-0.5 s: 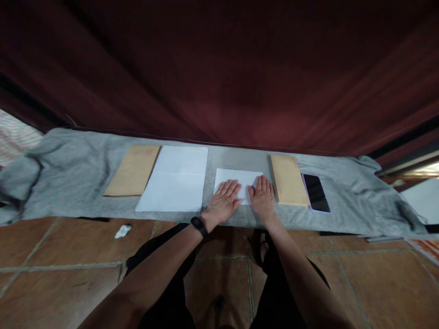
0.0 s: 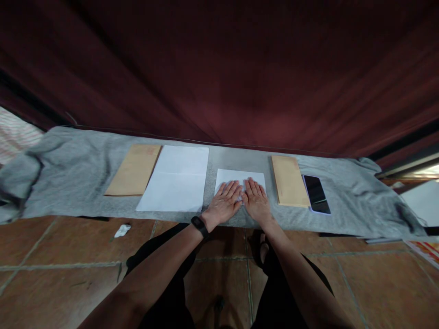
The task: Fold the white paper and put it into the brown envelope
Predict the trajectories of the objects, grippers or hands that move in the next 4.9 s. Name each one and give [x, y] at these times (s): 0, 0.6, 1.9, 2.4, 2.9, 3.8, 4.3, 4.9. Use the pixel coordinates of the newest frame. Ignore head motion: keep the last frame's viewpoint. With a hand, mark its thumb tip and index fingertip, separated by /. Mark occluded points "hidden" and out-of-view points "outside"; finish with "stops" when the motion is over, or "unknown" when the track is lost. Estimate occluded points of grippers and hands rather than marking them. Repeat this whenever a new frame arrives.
folded white paper: [240, 187] [240, 187] [249, 190] [237, 186] stops
left hand: [241, 203]/[241, 188] [236, 197]/[233, 183] [235, 183]/[232, 185] [226, 194]/[227, 191] [223, 195]/[223, 191] [254, 182]/[255, 171] [240, 194]/[240, 183] [237, 214]/[233, 195]
right hand: [242, 194]/[246, 182] [253, 194]/[260, 183] [276, 172]/[272, 168] [239, 198]/[236, 185] [235, 212]/[231, 196] [234, 211]/[230, 198] [235, 211]/[230, 200] [242, 208]/[234, 198]

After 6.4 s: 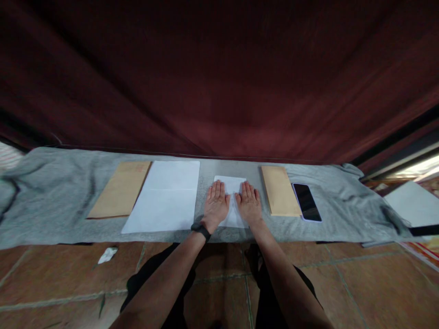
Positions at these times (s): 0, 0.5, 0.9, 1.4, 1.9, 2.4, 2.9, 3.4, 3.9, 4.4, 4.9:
left hand: [228, 196]/[223, 183] [223, 200]/[224, 186] [227, 199]/[223, 186] [226, 208]/[221, 193] [231, 235]/[236, 217] [231, 235]/[237, 220] [231, 235]/[237, 219] [231, 236]/[236, 219] [231, 236]/[237, 219] [231, 237]/[236, 220] [232, 243]/[231, 219]
right hand: [238, 195]/[243, 184] [226, 212]/[227, 197] [230, 221]/[234, 204] [237, 220]/[241, 204] [241, 219]/[241, 205] [237, 202]/[238, 190] [237, 191]/[239, 181] [214, 198]/[210, 190] [216, 190]/[213, 181] [237, 196]/[240, 185] [239, 234]/[238, 216]

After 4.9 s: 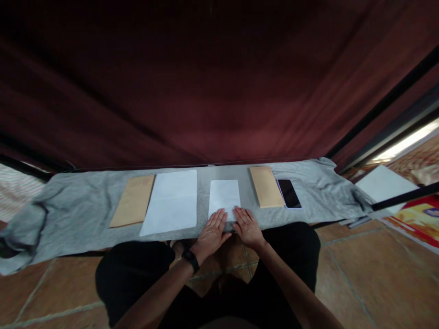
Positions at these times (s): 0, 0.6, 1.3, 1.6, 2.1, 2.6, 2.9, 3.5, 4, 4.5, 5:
left hand: [230, 234]/[228, 215] [219, 223]/[225, 215] [219, 220]/[224, 218] [220, 216]/[218, 201] [218, 198]/[218, 200] [218, 204]/[217, 205] [224, 202]/[222, 195] [221, 198]/[217, 187] [229, 216]/[232, 204] [237, 199]/[239, 191] [221, 194]/[219, 183]
right hand: [235, 226]/[233, 212] [237, 225]/[234, 212] [239, 220]/[233, 212] [243, 213]/[235, 208] [245, 174]/[241, 176] [225, 209]/[223, 199] [225, 211]/[224, 199] [233, 210]/[236, 197] [235, 211]/[235, 199] stops

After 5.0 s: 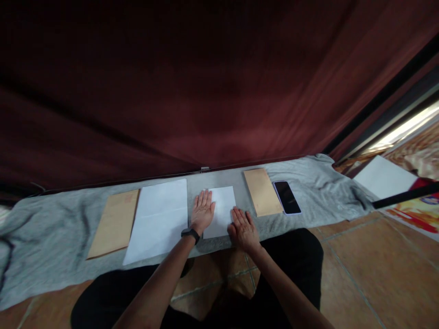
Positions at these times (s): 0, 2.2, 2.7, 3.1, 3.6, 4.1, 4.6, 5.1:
folded white paper: [219, 211] [216, 179] [220, 216] [220, 211] [220, 211] [220, 211] [220, 216] [220, 211]
left hand: [214, 204]/[212, 192] [201, 176]/[199, 175] [200, 240]/[213, 232] [207, 239]/[219, 228] [234, 214]/[236, 205] [219, 229]/[220, 214] [213, 241]/[218, 237] [208, 226]/[208, 226]
right hand: [231, 224]/[231, 210] [233, 174]/[235, 176] [243, 235]/[230, 228] [240, 232]/[229, 222] [238, 235]/[228, 227] [236, 235]/[228, 228] [238, 236]/[232, 232] [237, 220]/[236, 223]

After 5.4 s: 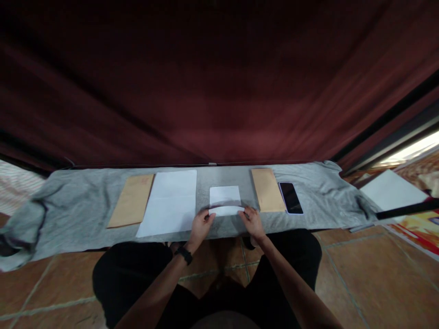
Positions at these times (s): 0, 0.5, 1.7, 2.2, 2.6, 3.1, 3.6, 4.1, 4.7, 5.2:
left hand: [214, 214]/[214, 216] [213, 212]/[214, 215] [215, 195]/[211, 195] [215, 194]/[211, 193] [215, 194]/[211, 192] [213, 195]/[211, 194] [228, 204]/[227, 196] [226, 205]/[225, 194] [221, 206]/[217, 195] [222, 211]/[218, 200]
right hand: [240, 212]/[238, 214] [242, 210]/[240, 214] [239, 195]/[242, 197] [229, 200]/[229, 192] [225, 205]/[229, 194] [226, 204]/[228, 194] [229, 205]/[228, 194] [231, 202]/[233, 192] [239, 202]/[241, 191] [229, 211]/[232, 199]

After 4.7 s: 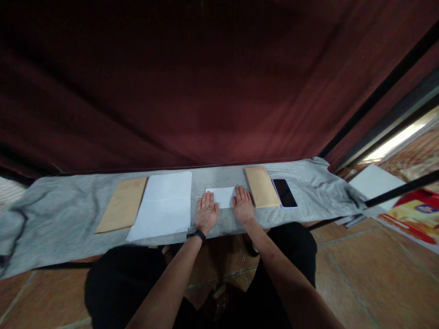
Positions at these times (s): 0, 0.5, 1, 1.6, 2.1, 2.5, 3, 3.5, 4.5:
left hand: [216, 206]/[212, 195] [218, 210]/[213, 200] [211, 209]/[215, 202] [210, 199]/[207, 195] [214, 210]/[215, 211] [211, 212]/[213, 216] [219, 210]/[221, 212] [226, 204]/[224, 195] [224, 205]/[223, 194]
right hand: [234, 199]/[236, 189] [224, 209]/[227, 197] [224, 209]/[228, 198] [230, 194]/[226, 194] [223, 206]/[220, 197] [223, 212]/[226, 200] [225, 214]/[227, 201] stops

